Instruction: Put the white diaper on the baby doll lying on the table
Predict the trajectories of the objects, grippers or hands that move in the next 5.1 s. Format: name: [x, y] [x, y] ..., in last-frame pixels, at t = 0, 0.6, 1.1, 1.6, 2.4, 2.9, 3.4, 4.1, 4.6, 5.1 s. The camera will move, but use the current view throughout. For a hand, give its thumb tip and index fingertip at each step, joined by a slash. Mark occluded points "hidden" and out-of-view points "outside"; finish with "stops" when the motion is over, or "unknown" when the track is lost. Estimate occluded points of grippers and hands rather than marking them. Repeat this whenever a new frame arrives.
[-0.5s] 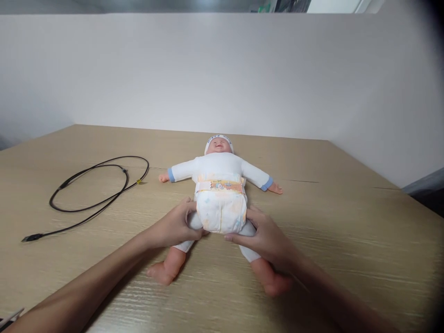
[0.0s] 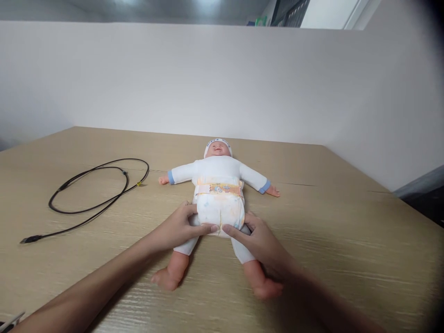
left hand: [217, 227]/[211, 223] [217, 222]/[207, 223] [219, 213]/[205, 225] [219, 235]/[214, 218] [213, 237]/[215, 213] [204, 236]/[212, 213] [217, 227]/[216, 218] [217, 228]/[215, 222] [217, 216]/[216, 216] [218, 232]/[214, 221]
right hand: [224, 223]/[223, 222] [221, 231]/[222, 221] [221, 234]/[222, 221] [222, 234]/[222, 225] [225, 234]/[223, 223] [225, 233]/[224, 225] [223, 225]/[223, 220] [222, 230]/[222, 221] [225, 221]/[224, 220] [223, 219]/[224, 220]

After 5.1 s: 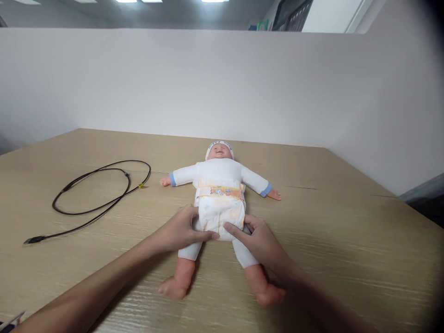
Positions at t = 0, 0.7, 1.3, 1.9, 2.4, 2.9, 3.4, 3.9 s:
left hand: [218, 235]/[214, 225] [219, 230]/[216, 223] [211, 241]/[213, 222] [206, 240]/[213, 220] [210, 241]/[218, 218] [206, 237]/[216, 219] [206, 226]/[217, 217] [202, 215]/[204, 216]
right hand: [224, 223]/[225, 224] [221, 236]/[225, 221] [223, 238]/[223, 226] [226, 238]/[223, 227] [231, 237]/[225, 220] [234, 237]/[226, 221] [235, 231]/[230, 226] unknown

